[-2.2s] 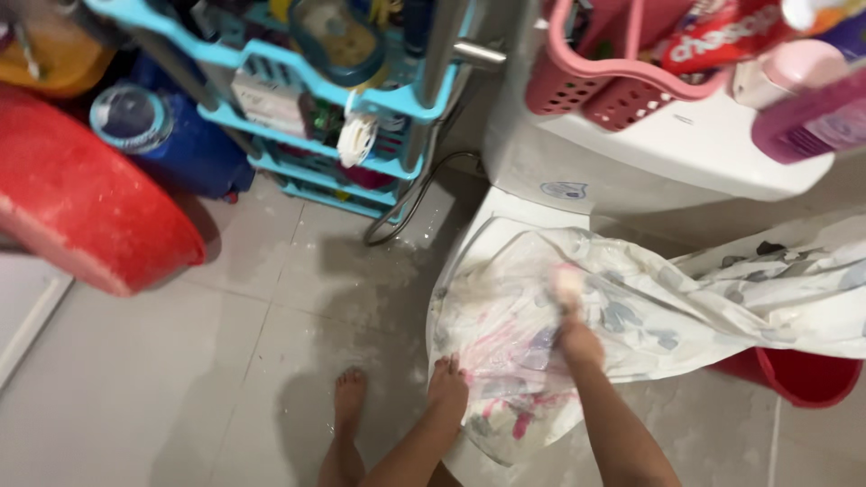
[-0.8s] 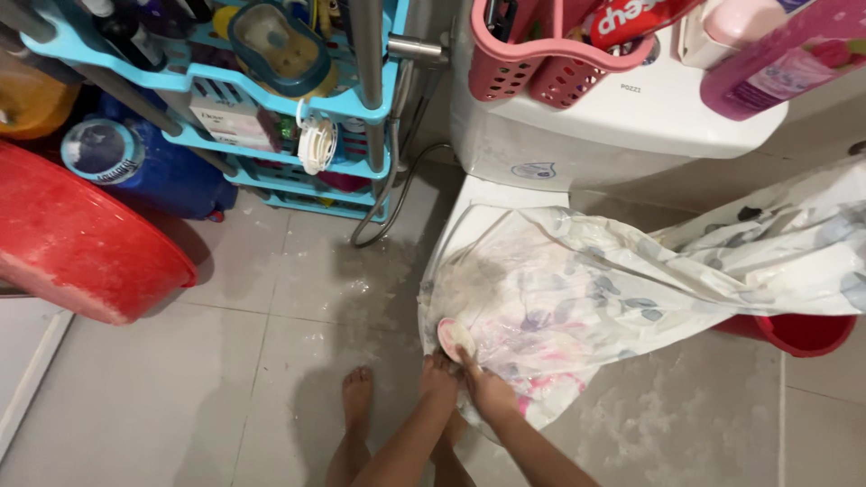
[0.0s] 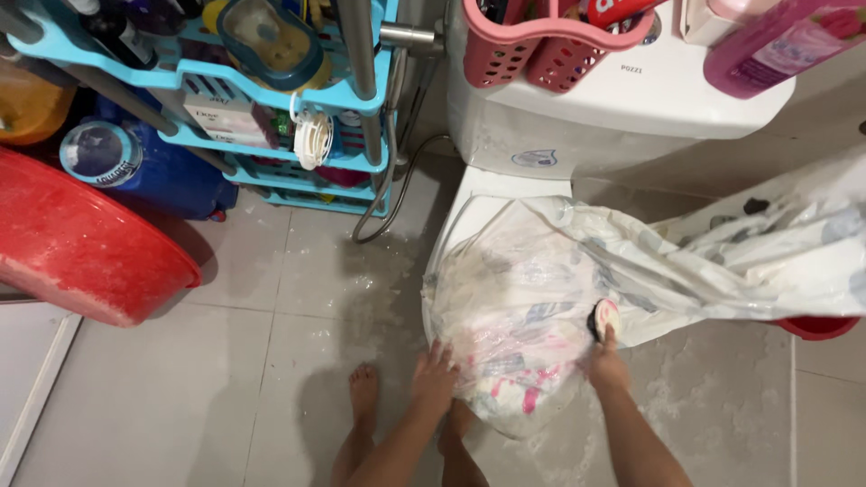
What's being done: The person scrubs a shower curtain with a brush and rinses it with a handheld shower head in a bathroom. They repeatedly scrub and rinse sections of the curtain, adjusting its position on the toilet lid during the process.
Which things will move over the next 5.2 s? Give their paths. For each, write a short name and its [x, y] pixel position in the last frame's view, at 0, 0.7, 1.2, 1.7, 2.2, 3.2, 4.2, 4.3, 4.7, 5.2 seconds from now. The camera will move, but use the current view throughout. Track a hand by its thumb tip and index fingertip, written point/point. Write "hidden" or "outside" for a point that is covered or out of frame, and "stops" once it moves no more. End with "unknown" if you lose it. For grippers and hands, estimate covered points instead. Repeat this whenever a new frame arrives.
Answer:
white leaf-print shower curtain: [595, 277] [595, 288] [595, 292] [593, 291] [592, 278] [583, 276] [562, 266] [561, 266] [556, 270] [559, 279]
pink and white scrub brush: [605, 321] [488, 280] [490, 273] [525, 300] [614, 327] [500, 283] [453, 295] [462, 349] [428, 273] [445, 315]
left hand: [455, 378]/[458, 365] [464, 365]/[465, 339] [466, 365]/[467, 340] [450, 352]/[447, 335] [466, 325]/[456, 333] [454, 378]/[457, 340] [452, 360]/[443, 356] [446, 359]/[436, 353] [457, 361]/[449, 362] [449, 385]/[441, 388]
right hand: [584, 332]/[585, 346] [491, 321]/[499, 331] [491, 317]/[500, 326] [514, 324]/[522, 336] [606, 351]/[620, 330] [513, 339]/[515, 315] [468, 328]/[464, 301] [478, 375]/[471, 346] [448, 308]/[439, 282] [482, 361]/[461, 319]

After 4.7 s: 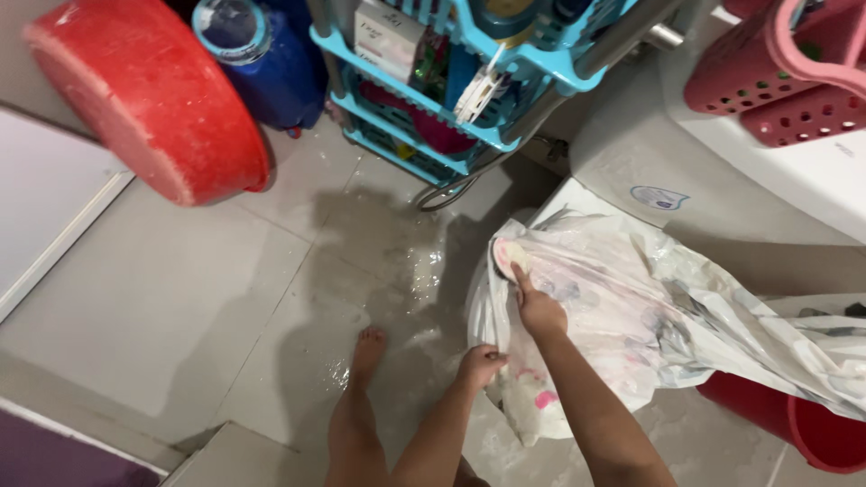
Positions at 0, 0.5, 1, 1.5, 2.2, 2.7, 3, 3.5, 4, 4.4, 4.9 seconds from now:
white leaf-print shower curtain: [649, 304] [648, 313] [640, 310] [638, 307] [643, 304] [653, 309] [650, 308] [633, 313] [647, 315] [654, 325] [664, 328]
pink and white scrub brush: [510, 261] [509, 308] [497, 328] [511, 312] [522, 282] [544, 265] [503, 349] [496, 293] [522, 278] [629, 363] [638, 363]
left hand: [514, 355]/[503, 353] [495, 374]/[484, 375] [455, 384]/[450, 381] [449, 365]/[447, 361] [468, 362]/[466, 360] [474, 363]/[471, 359] [469, 366]/[466, 361] [492, 373]/[484, 370] [483, 363]/[481, 359] [500, 346]/[483, 333] [503, 345]/[489, 335]
right hand: [518, 302]/[518, 274] [533, 364]/[524, 317] [533, 376]/[515, 333] [535, 369]/[523, 323] [534, 324]/[534, 310] [540, 321]/[541, 308] [544, 363]/[520, 342] [512, 313]/[508, 299] [539, 318]/[536, 293] [596, 379]/[606, 370] [620, 384]/[611, 398]

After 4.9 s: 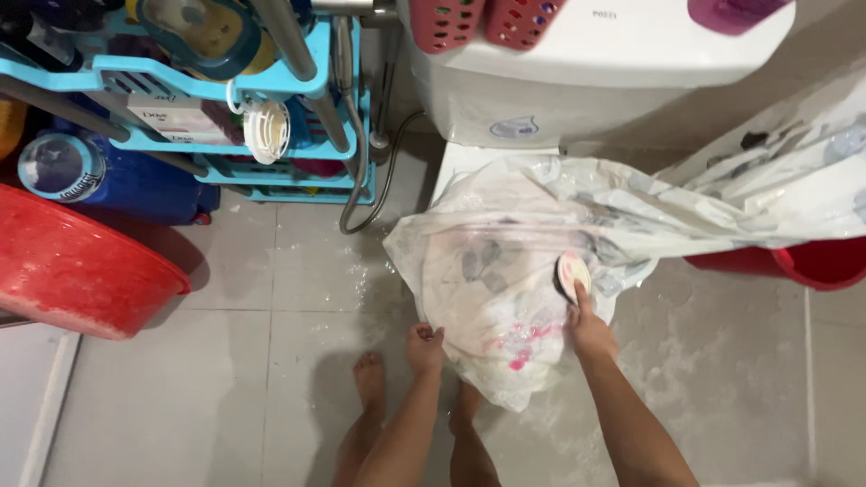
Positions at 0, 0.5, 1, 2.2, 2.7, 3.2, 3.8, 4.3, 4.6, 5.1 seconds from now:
white leaf-print shower curtain: [575, 237] [571, 237] [568, 231] [562, 210] [551, 211] [554, 215] [553, 209] [552, 215] [536, 207] [538, 209]
pink and white scrub brush: [572, 279] [576, 284] [578, 258] [582, 245] [567, 266] [552, 280] [493, 338] [497, 325] [444, 330] [456, 354]
left hand: [443, 324]/[427, 322] [448, 322]/[432, 320] [442, 318]/[431, 321] [443, 303]/[431, 299] [437, 342]/[436, 342] [421, 348]/[417, 340] [440, 348]/[447, 327] [433, 353]/[440, 336] [401, 366]/[399, 338] [411, 368]/[411, 352]
right hand: [563, 306]/[565, 321] [556, 317]/[554, 328] [563, 296]/[561, 308] [573, 269]/[589, 249] [546, 308]/[557, 280] [538, 324]/[544, 305] [492, 375]/[496, 347] [503, 346]/[501, 329] [462, 356]/[450, 332] [468, 383]/[458, 355]

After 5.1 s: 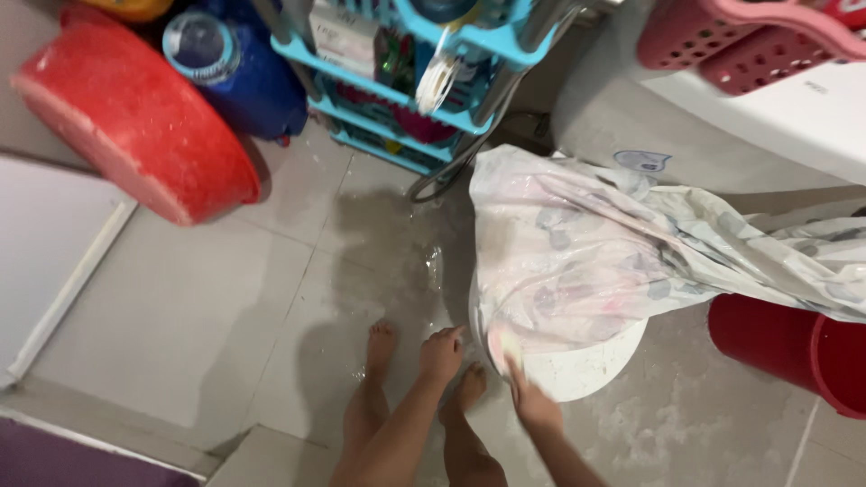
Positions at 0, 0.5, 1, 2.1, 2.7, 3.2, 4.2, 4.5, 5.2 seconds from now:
white leaf-print shower curtain: [643, 243] [616, 233] [624, 240] [638, 248] [643, 254] [640, 251] [639, 255] [644, 260] [651, 264]
pink and white scrub brush: [505, 350] [496, 340] [478, 359] [522, 345] [512, 295] [500, 291] [563, 338] [627, 327] [656, 309]
left hand: [456, 346]/[460, 331] [473, 376]/[484, 356] [468, 397]/[478, 386] [483, 372]/[492, 356] [481, 371]/[487, 341] [477, 368]/[486, 341] [480, 372]/[483, 355] [480, 367]/[489, 346] [478, 369]/[488, 347]
right hand: [506, 381]/[506, 352] [507, 365]/[500, 336] [503, 375]/[487, 348] [522, 375]/[522, 345] [510, 340]/[514, 312] [507, 336]/[507, 308] [533, 360]/[539, 345] [612, 345]/[619, 341] [628, 326]/[620, 345]

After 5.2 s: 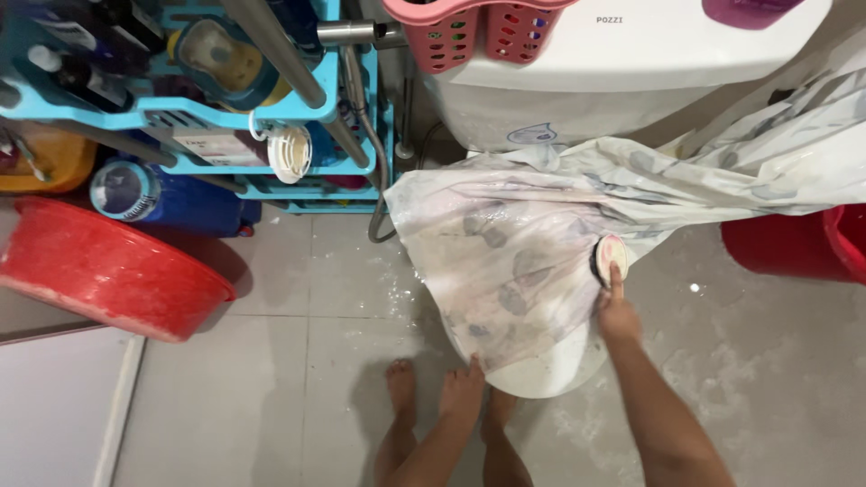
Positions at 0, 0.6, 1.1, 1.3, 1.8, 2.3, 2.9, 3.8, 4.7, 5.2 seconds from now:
white leaf-print shower curtain: [582, 223] [581, 215] [572, 205] [568, 205] [570, 213] [594, 209] [632, 217] [849, 264] outside [697, 255]
pink and white scrub brush: [610, 261] [564, 244] [577, 244] [461, 313] [616, 296] [625, 341] [676, 401] [792, 399] outside [641, 252]
left hand: [468, 383]/[471, 359] [466, 385]/[470, 352] [474, 384]/[469, 356] [478, 387]/[465, 360] [450, 307]/[424, 303] [448, 313]/[443, 302] [467, 324]/[446, 315] [532, 363]/[515, 342] [604, 447]/[578, 403] [405, 230]/[399, 226]
right hand: [589, 288]/[595, 306] [551, 303]/[556, 303] [544, 287]/[548, 276] [483, 342]/[479, 324] [615, 317]/[629, 298] [620, 368]/[633, 350] [664, 422]/[686, 393] [766, 436]/[756, 439] outside [657, 289]/[672, 264]

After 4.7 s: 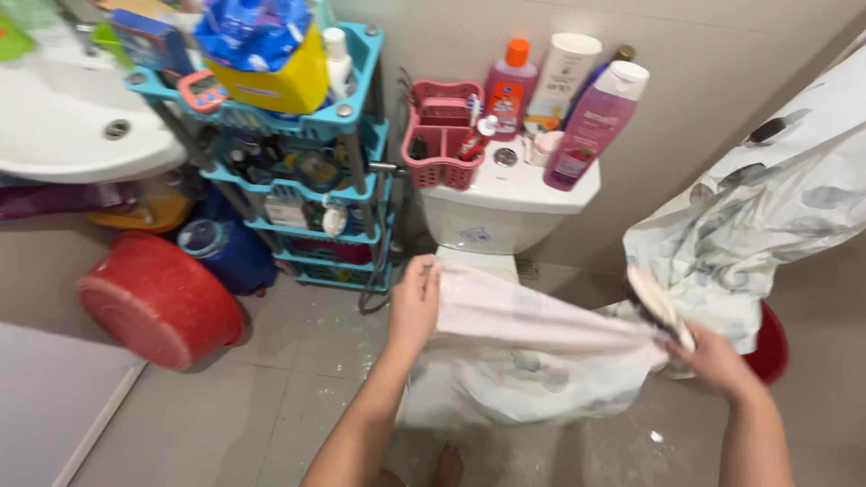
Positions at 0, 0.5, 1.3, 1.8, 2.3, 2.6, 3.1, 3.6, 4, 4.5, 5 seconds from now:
white leaf-print shower curtain: [622, 331] [557, 305] [537, 326] [532, 332] [534, 330] [530, 325] [523, 326] [523, 325] [518, 321] [520, 309] [520, 309]
pink and white scrub brush: [656, 306] [525, 300] [512, 350] [447, 371] [440, 367] [454, 399] [445, 396] [448, 384] [448, 403] [451, 332] [436, 321]
left hand: [435, 270]/[432, 262] [395, 278]/[392, 276] [425, 357]/[436, 345] [425, 357]/[436, 345] [426, 357]/[434, 344] [422, 356]/[432, 344] [419, 356]/[430, 346] [419, 357]/[427, 350] [412, 365]/[418, 349] [399, 350]/[403, 345] [355, 291]/[357, 308]
right hand: [656, 340]/[659, 325] [531, 321]/[542, 309] [496, 378]/[496, 355] [457, 403]/[447, 376] [453, 398]/[440, 374] [466, 421]/[446, 396] [458, 416]/[440, 394] [454, 403]/[443, 378] [457, 420]/[442, 395] [466, 354]/[457, 333] [438, 326]/[434, 333]

